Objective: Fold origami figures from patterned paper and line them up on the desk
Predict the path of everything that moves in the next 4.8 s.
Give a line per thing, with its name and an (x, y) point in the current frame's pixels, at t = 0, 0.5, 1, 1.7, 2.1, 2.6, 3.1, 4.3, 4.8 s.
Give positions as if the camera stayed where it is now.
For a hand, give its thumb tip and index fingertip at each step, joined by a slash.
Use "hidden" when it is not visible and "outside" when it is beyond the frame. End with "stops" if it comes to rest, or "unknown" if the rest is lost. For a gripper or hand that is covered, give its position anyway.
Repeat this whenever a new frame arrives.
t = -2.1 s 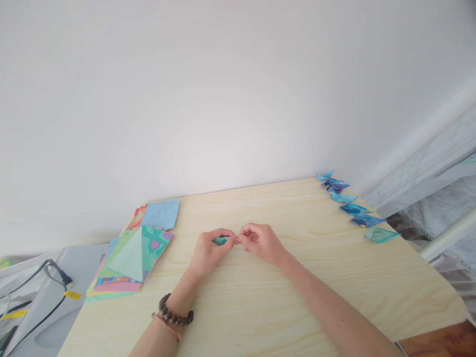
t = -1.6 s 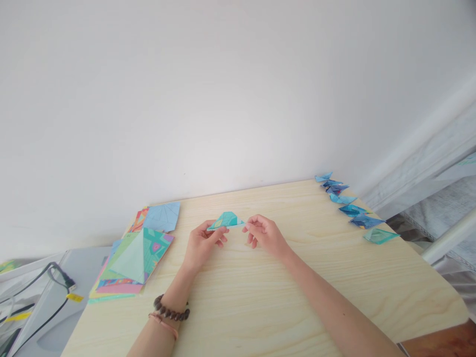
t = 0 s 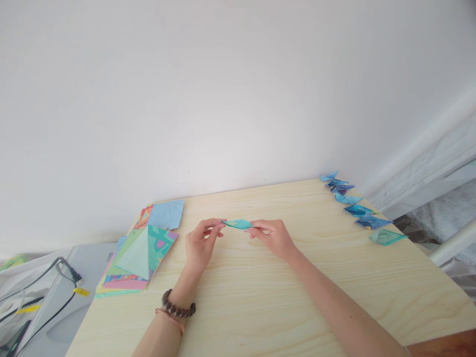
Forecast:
left hand: (222, 226)/(221, 223) (224, 229)/(222, 226) (225, 230)/(226, 230) (226, 229)/(221, 222) (222, 226)/(219, 216) (221, 224)/(220, 220) (220, 231)/(224, 226) (228, 233)/(228, 235) (226, 229)/(227, 230)
right hand: (251, 229)/(244, 229) (252, 231)/(246, 232) (255, 229)/(246, 228) (254, 229)/(247, 228) (249, 231)/(245, 233) (246, 231)/(243, 226) (249, 231)/(245, 226) (255, 225)/(250, 219) (256, 222)/(255, 235)

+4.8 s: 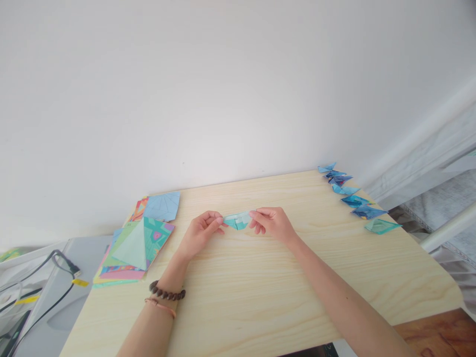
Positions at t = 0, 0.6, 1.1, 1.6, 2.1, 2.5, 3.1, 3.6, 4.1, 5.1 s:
teal patterned origami paper: (238, 220) (235, 219) (232, 212) (233, 226) (235, 223) (233, 225) (234, 226) (231, 228) stops
left hand: (223, 220)/(224, 221) (223, 216)/(224, 219) (222, 219)/(227, 207) (229, 223)/(233, 216) (235, 233)/(235, 213) (229, 233)/(236, 218) (232, 231)/(235, 218) (232, 227)/(234, 218) (230, 230)/(235, 221) (226, 227)/(232, 215)
right hand: (253, 213)/(252, 226) (250, 210)/(244, 216) (248, 216)/(239, 213) (235, 230)/(232, 230) (239, 226)/(236, 226) (235, 228)/(233, 223) (236, 225)/(243, 234) (238, 227)/(242, 231) (241, 228)/(231, 222) (242, 229)/(230, 219)

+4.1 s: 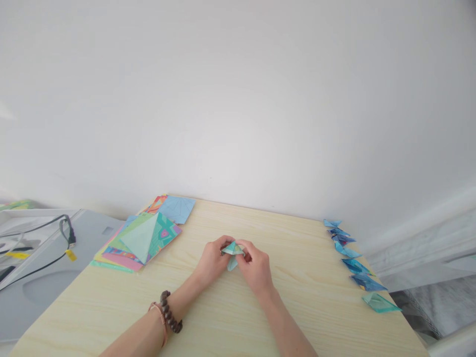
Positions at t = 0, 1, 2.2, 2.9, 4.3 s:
left hand: (232, 252)/(239, 244) (232, 247)/(239, 238) (236, 251)/(239, 241) (237, 255)/(239, 249) (238, 265)/(237, 259)
right hand: (242, 253)/(235, 244) (245, 254)/(237, 241) (240, 251)/(243, 241) (242, 248)/(244, 244) (243, 248)/(243, 254)

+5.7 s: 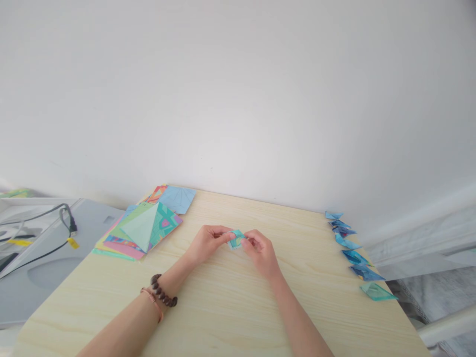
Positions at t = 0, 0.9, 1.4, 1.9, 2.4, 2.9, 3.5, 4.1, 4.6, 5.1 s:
left hand: (235, 236)/(239, 234) (237, 239)/(240, 240) (236, 236)/(238, 237) (242, 248)/(242, 242) (240, 247)/(235, 251) (242, 254)/(238, 256) (241, 247)/(236, 256) (243, 249)/(238, 254) (240, 251)/(234, 253) (231, 248)/(236, 242)
right hand: (244, 241)/(242, 241) (244, 241)/(244, 245) (245, 239)/(243, 242) (248, 235)/(246, 241) (245, 237)/(241, 239) (248, 235)/(242, 239) (247, 236)/(243, 238) (249, 233)/(243, 239) (250, 232)/(244, 240) (244, 238)/(243, 242)

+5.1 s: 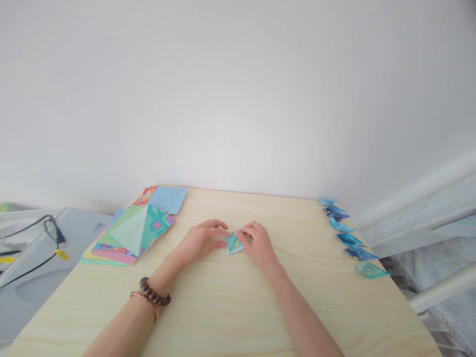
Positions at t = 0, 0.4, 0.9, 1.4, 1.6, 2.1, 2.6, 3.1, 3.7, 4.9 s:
left hand: (227, 244)/(231, 238) (229, 247)/(235, 247) (227, 253)/(239, 243) (226, 253)/(239, 244) (226, 252)/(239, 242) (228, 250)/(234, 244) (227, 247)/(231, 244) (227, 244)/(229, 245) (226, 243)/(226, 245) (228, 242)/(223, 244)
right hand: (239, 232)/(239, 236) (242, 244)/(239, 244) (249, 251)/(239, 246) (249, 251)/(240, 245) (248, 252)/(239, 243) (245, 251)/(239, 244) (244, 248)/(240, 247) (246, 242)/(244, 244) (245, 243)/(247, 246) (244, 242)/(250, 241)

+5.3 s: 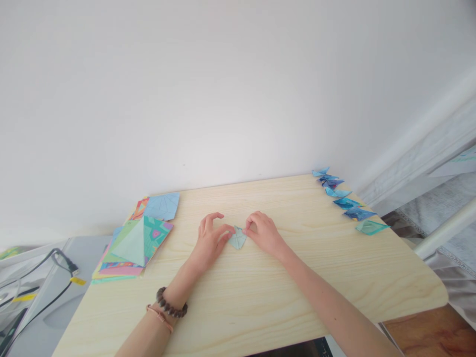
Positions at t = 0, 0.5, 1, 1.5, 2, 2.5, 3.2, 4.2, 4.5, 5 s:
teal patterned origami paper: (238, 238) (237, 237) (238, 237) (238, 237) (237, 232) (232, 217) (227, 223) (233, 231) (233, 232) (233, 237)
left hand: (228, 233)/(234, 232) (229, 234)/(235, 232) (227, 236)/(237, 237) (226, 237)/(236, 238) (229, 238)/(236, 231) (226, 222)/(228, 217) (230, 228)/(231, 227) (229, 231)/(232, 230) (229, 232)/(231, 221) (225, 235)/(230, 236)
right hand: (246, 231)/(249, 229) (244, 231)/(248, 230) (244, 233)/(247, 230) (251, 231)/(247, 228) (247, 238)/(238, 230) (241, 216)/(238, 218) (237, 223)/(237, 226) (240, 229)/(243, 232) (240, 230)/(240, 228) (243, 231)/(237, 234)

